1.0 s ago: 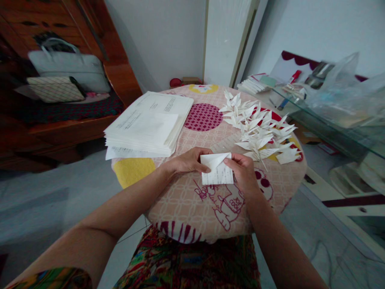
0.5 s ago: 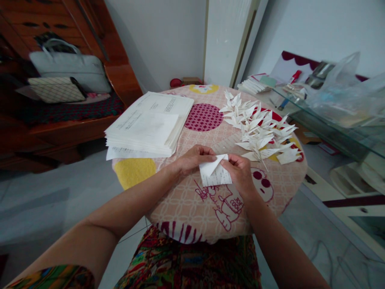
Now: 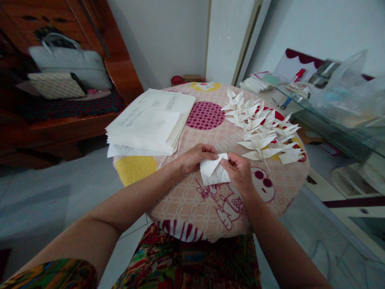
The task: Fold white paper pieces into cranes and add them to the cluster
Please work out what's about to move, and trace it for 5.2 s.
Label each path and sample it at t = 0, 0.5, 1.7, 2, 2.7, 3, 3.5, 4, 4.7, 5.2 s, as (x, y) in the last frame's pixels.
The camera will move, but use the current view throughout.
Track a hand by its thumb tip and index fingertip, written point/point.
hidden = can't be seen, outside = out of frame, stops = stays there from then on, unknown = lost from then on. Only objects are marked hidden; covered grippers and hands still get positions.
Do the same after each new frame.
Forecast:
left hand: (220, 160)/(215, 159) (221, 160)/(216, 159) (221, 162)/(217, 163) (222, 162)/(217, 163) (221, 162)/(218, 163) (220, 164)/(216, 164) (221, 153)/(222, 156) (208, 167)/(215, 154) (209, 165)/(210, 170) (207, 166)/(206, 170)
right hand: (221, 161)/(223, 168) (221, 161)/(224, 169) (224, 159)/(223, 164) (223, 159)/(223, 165) (224, 159)/(223, 165) (224, 157)/(226, 167) (230, 156)/(232, 162) (228, 162)/(227, 166) (229, 165)/(225, 168) (229, 166)/(222, 168)

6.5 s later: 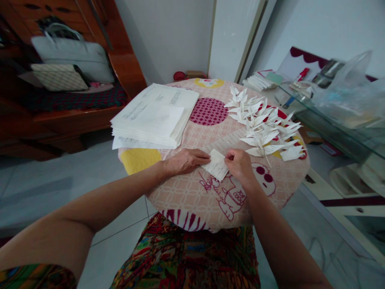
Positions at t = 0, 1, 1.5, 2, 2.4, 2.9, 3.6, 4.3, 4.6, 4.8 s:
left hand: (200, 163)/(211, 164) (207, 168)/(211, 167) (209, 170)/(216, 163) (208, 168)/(213, 162) (207, 167)/(214, 162) (210, 167)/(217, 167) (208, 171)/(217, 165) (211, 163)/(210, 167) stops
right hand: (228, 160)/(224, 162) (221, 157)/(224, 161) (218, 157)/(223, 159) (229, 161)/(229, 160) (237, 160)/(234, 159) (230, 176)/(219, 170) (227, 170)/(220, 172) (221, 164)/(217, 164) (220, 164)/(217, 161) (220, 164)/(217, 160)

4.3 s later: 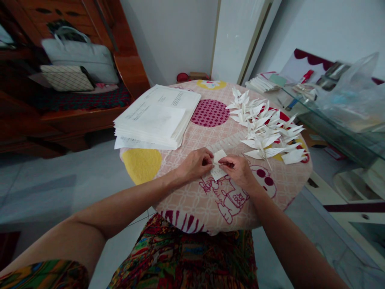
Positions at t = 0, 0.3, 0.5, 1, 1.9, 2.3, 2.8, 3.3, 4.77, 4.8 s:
left hand: (211, 165)/(210, 168) (209, 167)/(213, 161) (211, 167)/(217, 162) (212, 167)/(215, 163) (211, 166)/(214, 163) (211, 166)/(214, 163) (211, 165)/(214, 163) (212, 165)/(218, 162) (215, 172)/(224, 172) (214, 173)/(224, 172)
right hand: (221, 166)/(218, 166) (221, 166)/(218, 162) (220, 166)/(218, 162) (221, 166)/(218, 162) (236, 172)/(233, 170) (236, 170)/(233, 171) (234, 168)/(232, 172) (234, 169)/(233, 172) (233, 166)/(235, 165) (231, 167)/(235, 166)

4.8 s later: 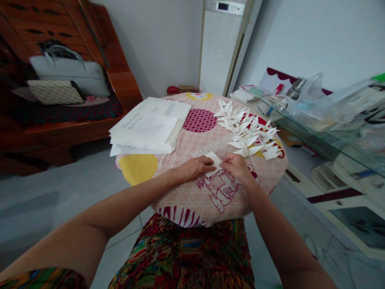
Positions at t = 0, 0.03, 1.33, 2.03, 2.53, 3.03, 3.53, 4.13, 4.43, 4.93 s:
folded white paper square: (214, 163) (214, 163) (214, 163) (213, 158) (211, 157) stops
left hand: (207, 172)/(215, 171) (206, 172)/(215, 171) (204, 174)/(214, 166) (207, 165)/(214, 162) (209, 153)/(206, 155) (203, 157)/(208, 149) (203, 165)/(207, 163) (205, 164)/(203, 166) (203, 161)/(200, 164) (202, 161)/(200, 164)
right hand: (222, 165)/(224, 164) (221, 166)/(224, 165) (223, 165)/(223, 166) (224, 169)/(214, 159) (222, 158)/(223, 165) (220, 161)/(221, 162) (214, 171)/(212, 171) (214, 163)/(213, 168) (217, 164)/(215, 166) (221, 163)/(219, 167)

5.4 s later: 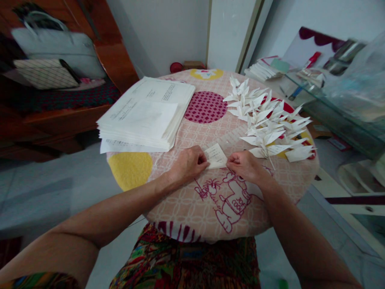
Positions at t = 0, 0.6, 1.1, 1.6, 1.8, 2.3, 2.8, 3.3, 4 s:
left hand: (206, 162)/(203, 165) (205, 163)/(205, 161) (206, 163)/(210, 166) (206, 170)/(218, 168) (208, 171)/(220, 167) (210, 171)/(218, 167) (209, 171)/(219, 167) (209, 172)/(219, 167) (207, 172)/(215, 169)
right hand: (229, 164)/(229, 168) (228, 165)/(228, 168) (229, 165)/(228, 168) (233, 167)/(231, 168) (235, 167)/(232, 167) (230, 164)/(228, 167) (230, 164)/(228, 168) (227, 165)/(229, 166) (221, 164)/(217, 164)

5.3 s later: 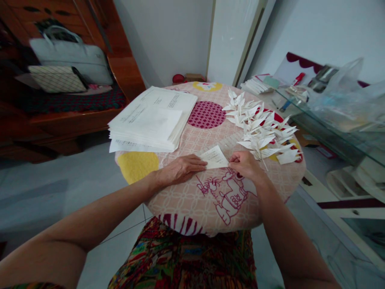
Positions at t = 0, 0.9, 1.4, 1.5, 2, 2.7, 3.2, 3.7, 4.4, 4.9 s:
folded white paper square: (215, 159) (218, 151) (214, 164) (214, 165) (215, 166) (217, 163) stops
left hand: (198, 171)/(208, 171) (216, 154)/(214, 157) (214, 165)/(211, 166) (213, 166)/(209, 166) (210, 163)/(215, 163) (205, 168)/(215, 171) (212, 166)/(209, 169) (212, 170)/(210, 171) (211, 165)/(207, 167) (211, 165)/(207, 167)
right hand: (229, 164)/(229, 165) (211, 167)/(213, 171) (227, 172)/(218, 169) (224, 175)/(217, 174) (222, 174)/(217, 179) (221, 170)/(221, 175) (222, 167)/(222, 171) (225, 172)/(222, 172) (224, 167)/(223, 172) (223, 167)/(223, 170)

